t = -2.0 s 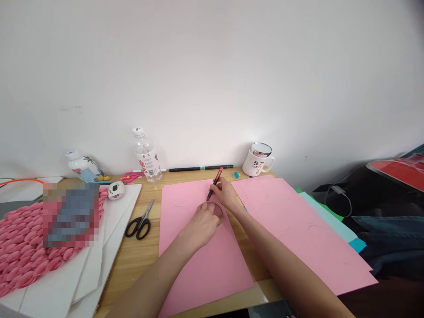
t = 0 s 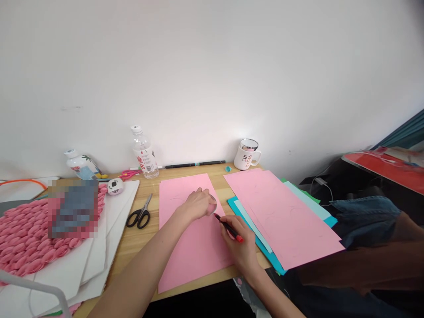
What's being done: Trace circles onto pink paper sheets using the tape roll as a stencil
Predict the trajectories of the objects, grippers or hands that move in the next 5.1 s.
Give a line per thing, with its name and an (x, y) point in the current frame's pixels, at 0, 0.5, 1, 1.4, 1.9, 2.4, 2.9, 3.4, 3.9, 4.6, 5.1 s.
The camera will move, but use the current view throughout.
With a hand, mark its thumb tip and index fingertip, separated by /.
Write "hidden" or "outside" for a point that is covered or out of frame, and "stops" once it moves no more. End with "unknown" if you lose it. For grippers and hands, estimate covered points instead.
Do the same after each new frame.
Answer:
red and black pen: (229, 228) (217, 239) (212, 233) (229, 232) (201, 232) (216, 238) (222, 176) (183, 186) (183, 189) (204, 175) (232, 182)
left hand: (205, 212)/(209, 213) (202, 210)/(207, 210) (199, 209)/(206, 210) (199, 210)/(207, 212) (203, 213)/(215, 205) (203, 212)/(215, 205) (209, 209)/(216, 205) (209, 213)/(218, 202) (207, 214)/(216, 206) (207, 212)/(217, 201) (200, 209)/(208, 208)
right hand: (224, 225)/(219, 222) (212, 237)/(204, 229) (209, 231)/(201, 224) (224, 230)/(218, 224) (202, 229)/(193, 221) (212, 235)/(206, 230) (218, 175)/(220, 174) (183, 192)/(183, 189) (185, 194)/(186, 192) (202, 180)/(205, 179) (224, 182)/(230, 186)

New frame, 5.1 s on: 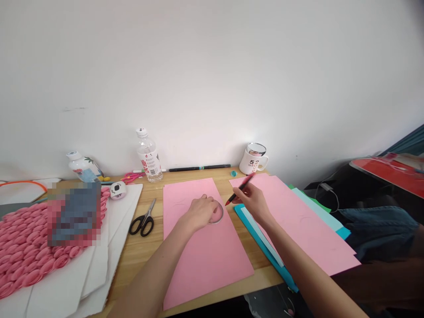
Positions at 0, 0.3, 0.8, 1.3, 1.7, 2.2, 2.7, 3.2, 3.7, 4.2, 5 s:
red and black pen: (240, 188) (232, 268) (213, 270) (215, 252) (214, 254) (209, 196) (200, 199) (188, 198) (187, 197) (208, 199) (218, 210)
thin white tape roll: (213, 211) (212, 211) (192, 188) (183, 229) (187, 231) stops
pink paper sheet: (201, 232) (201, 232) (201, 220) (202, 214) stops
left hand: (207, 216)/(214, 215) (205, 225)/(205, 227) (185, 198)/(186, 202) (173, 245)/(181, 247) (180, 247)/(184, 222) (195, 240)/(199, 237) (186, 241)/(197, 233) (186, 243)/(198, 230) (186, 242)/(199, 231) (185, 239)/(199, 230) (195, 236)/(200, 228)
right hand: (232, 188)/(238, 193) (225, 268)/(217, 270) (209, 268)/(202, 271) (208, 260)/(206, 253) (205, 262)/(204, 255) (202, 190)/(200, 195) (191, 199)/(192, 205) (182, 200)/(187, 196) (183, 203)/(184, 195) (202, 204)/(206, 199) (206, 209)/(216, 211)

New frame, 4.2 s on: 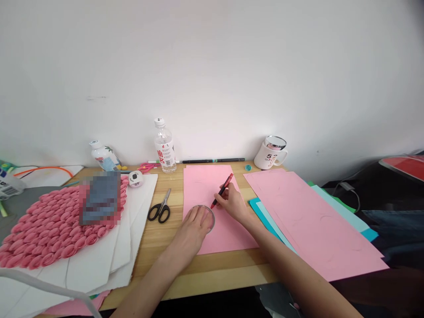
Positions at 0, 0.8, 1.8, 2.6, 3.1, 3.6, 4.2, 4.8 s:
red and black pen: (222, 191) (233, 202) (239, 240) (209, 270) (222, 269) (223, 183) (172, 213) (187, 190)
left hand: (199, 226)/(213, 219) (210, 224)/(215, 218) (205, 227)/(212, 219) (205, 229)/(211, 219) (204, 228)/(211, 220) (202, 224)/(210, 226) stops
right hand: (216, 195)/(220, 190) (222, 200)/(231, 202) (226, 236)/(225, 234) (202, 263)/(186, 255) (217, 268)/(202, 254) (213, 187)/(218, 181) (178, 225)/(177, 218) (187, 197)/(190, 191)

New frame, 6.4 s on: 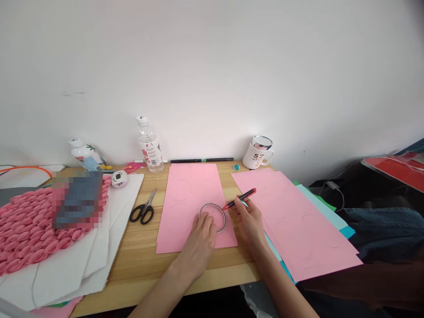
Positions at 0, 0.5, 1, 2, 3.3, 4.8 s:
red and black pen: (240, 198) (237, 199) (227, 185) (215, 183) (253, 221) (221, 265)
left hand: (212, 233)/(218, 234) (210, 232)/(214, 234) (213, 224)/(220, 220) (215, 224)/(224, 222) (222, 222)/(222, 225) (215, 226)/(219, 222)
right hand: (235, 197)/(235, 199) (232, 197)/(235, 200) (220, 186)/(225, 187) (213, 188)/(214, 185) (239, 220)/(247, 219) (216, 256)/(205, 244)

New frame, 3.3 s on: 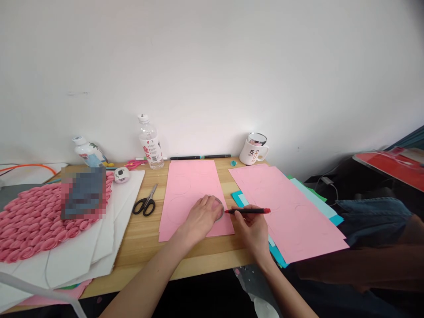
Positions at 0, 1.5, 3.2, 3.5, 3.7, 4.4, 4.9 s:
red and black pen: (248, 210) (218, 249) (185, 197) (187, 193) (190, 190) (208, 180) (221, 180)
right hand: (235, 209)/(243, 209) (214, 242)/(204, 231) (192, 209)/(192, 205) (192, 202)/(194, 199) (192, 197)/(195, 195) (207, 186)/(210, 185) (219, 186)/(221, 186)

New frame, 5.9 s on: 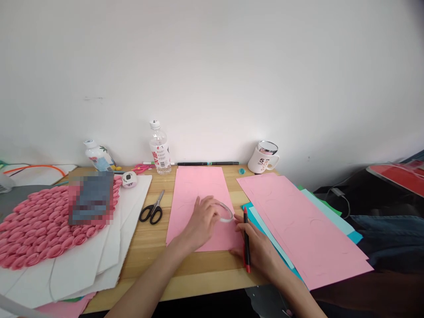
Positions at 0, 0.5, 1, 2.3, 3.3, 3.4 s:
red and black pen: (246, 239) (243, 248) (235, 241) (251, 217) hidden hidden
thin white tape roll: (221, 212) (195, 187) (177, 183) (181, 188) stops
pink paper sheet: (203, 204) (203, 204) (203, 204) (219, 208) (299, 220) (299, 220)
left hand: (217, 213)/(220, 221) (181, 181)/(185, 194) (191, 191)/(193, 194) (196, 195)/(190, 207) (188, 202)/(194, 200) (187, 201)/(193, 199)
right hand: (236, 245)/(236, 232) (242, 237)/(237, 244) (241, 239)/(232, 239) (259, 218)/(250, 210) unknown

